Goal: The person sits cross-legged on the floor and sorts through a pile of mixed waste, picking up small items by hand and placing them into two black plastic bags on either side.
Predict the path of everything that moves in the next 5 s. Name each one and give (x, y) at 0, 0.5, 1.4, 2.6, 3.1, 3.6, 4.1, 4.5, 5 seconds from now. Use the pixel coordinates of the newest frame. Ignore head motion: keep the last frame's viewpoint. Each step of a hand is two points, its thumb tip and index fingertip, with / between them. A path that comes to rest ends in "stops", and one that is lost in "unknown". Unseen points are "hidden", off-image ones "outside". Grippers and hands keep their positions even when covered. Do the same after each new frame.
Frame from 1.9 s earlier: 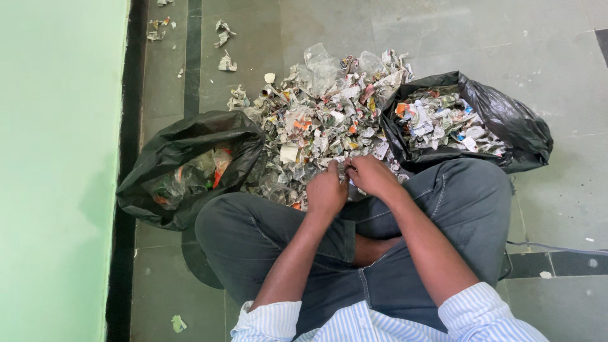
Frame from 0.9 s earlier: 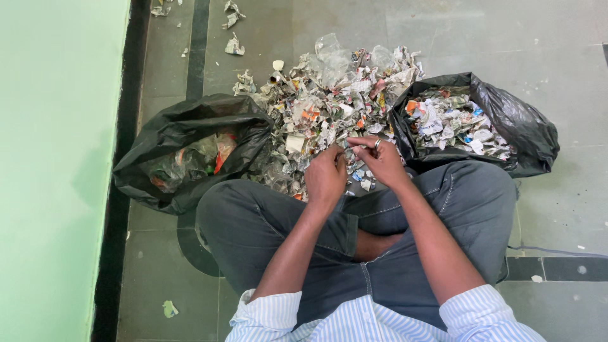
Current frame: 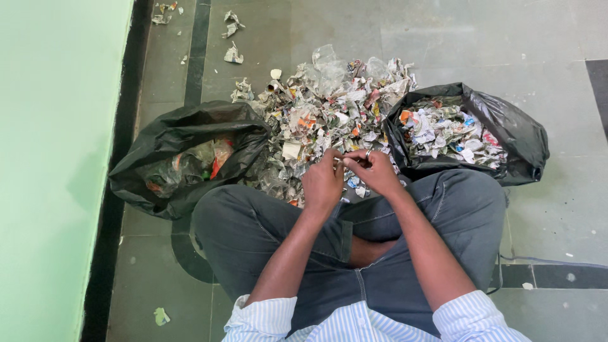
small grey paper scrap: (340, 159) (371, 142) hidden hidden hidden hidden hidden hidden hidden
crumpled newspaper scrap: hidden hidden (350, 167) (345, 191) (349, 171) hidden hidden hidden hidden
left hand: (341, 165)/(339, 155) (354, 192)/(341, 173) (351, 202)/(335, 192) (353, 209)/(339, 201) (354, 183)/(344, 168) (354, 196)/(343, 184) (350, 201)/(337, 188) stops
right hand: (347, 164)/(347, 159) (381, 145)/(379, 140) (349, 177)/(349, 167) (351, 197)/(347, 193) (350, 163)/(350, 160) (431, 130)/(442, 124) (347, 168)/(347, 157) (347, 176)/(346, 157) (348, 167)/(345, 155)

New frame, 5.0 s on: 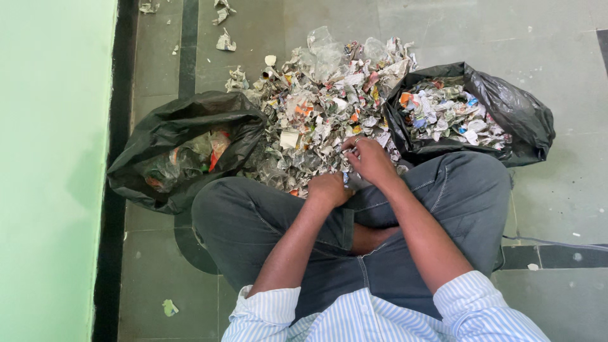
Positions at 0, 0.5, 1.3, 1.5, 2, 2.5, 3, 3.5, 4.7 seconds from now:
crumpled grey paper piece: hidden hidden hidden (349, 169) (345, 148) (343, 143) (341, 145) (426, 111) hidden
left hand: (353, 192)/(337, 180) (349, 166)/(338, 155) (355, 180)/(343, 171) (353, 181)/(339, 172) (350, 166)/(335, 142) (341, 154)/(337, 132) (343, 148)/(340, 142) (349, 156)/(346, 153) (344, 153)/(341, 146)
right hand: (348, 157)/(344, 144) (348, 150)/(343, 145) (357, 149)/(359, 127) (354, 167)/(349, 150) (352, 145)/(346, 139) (351, 145)/(346, 139) (350, 146)/(348, 141) (421, 116)/(423, 105) (350, 144)/(349, 138)

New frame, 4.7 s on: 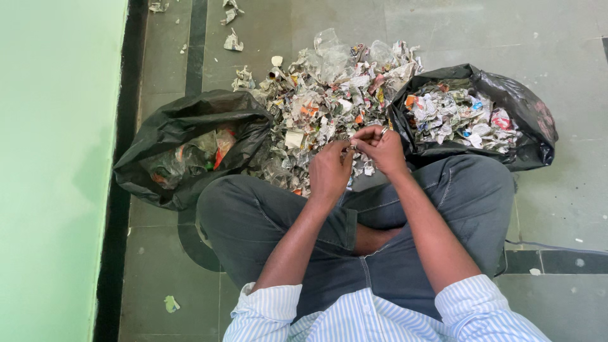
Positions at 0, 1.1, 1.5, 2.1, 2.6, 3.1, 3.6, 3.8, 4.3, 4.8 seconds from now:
left hand: (349, 151)/(346, 144) (346, 147)/(343, 138) (349, 146)/(343, 139) (344, 144)/(339, 143) (350, 150)/(345, 155) (351, 153)/(345, 156) (345, 152)/(336, 135) (343, 149)/(339, 144) (342, 146)/(340, 140) (343, 143)/(341, 137)
right hand: (355, 143)/(355, 136) (355, 145)/(353, 139) (357, 143)/(352, 137) (353, 148)/(348, 140) (421, 113)/(418, 113) (353, 163)/(351, 143) (347, 144)/(347, 140) (346, 142)/(346, 139) (349, 139)/(348, 135) (351, 139)/(347, 135)

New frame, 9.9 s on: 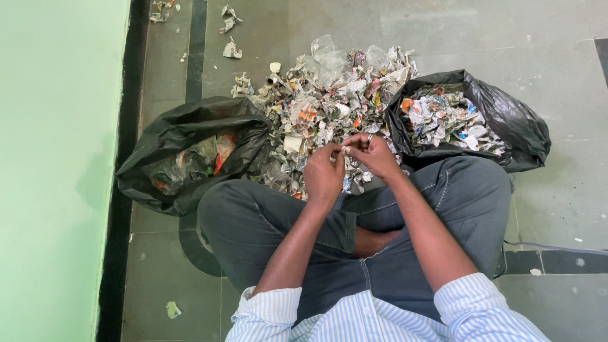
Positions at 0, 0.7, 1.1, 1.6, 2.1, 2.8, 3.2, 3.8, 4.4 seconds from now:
left hand: (341, 153)/(339, 148) (339, 156)/(339, 149) (346, 159)/(341, 149) (351, 163)/(342, 154) (351, 168)/(342, 158) (351, 169)/(341, 159) (348, 162)/(337, 147) (344, 157)/(339, 150) (343, 156)/(337, 154)
right hand: (348, 150)/(344, 144) (348, 150)/(347, 147) (353, 143)/(352, 141) (417, 114)/(433, 105) (354, 167)/(349, 147) (350, 161)/(348, 144) (355, 145)/(351, 138) (348, 149)/(348, 141) (350, 146)/(350, 140)

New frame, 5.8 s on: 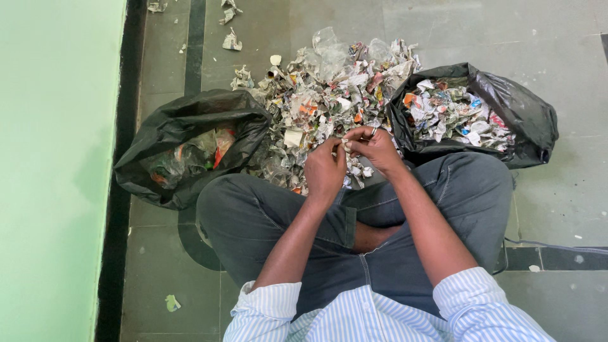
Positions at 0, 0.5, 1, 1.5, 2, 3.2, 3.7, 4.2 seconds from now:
left hand: (341, 145)/(340, 141) (341, 145)/(340, 140) (339, 145)/(338, 140) (341, 146)/(341, 141) (338, 144)/(336, 139) (337, 144)/(337, 145) (343, 146)/(341, 143) (362, 160)/(350, 141)
right hand: (350, 144)/(347, 138) (350, 144)/(347, 137) (351, 145)/(347, 140) (350, 150)/(349, 143) (351, 146)/(347, 137) (346, 145)/(344, 140) (350, 143)/(348, 141) (432, 109)/(423, 110)

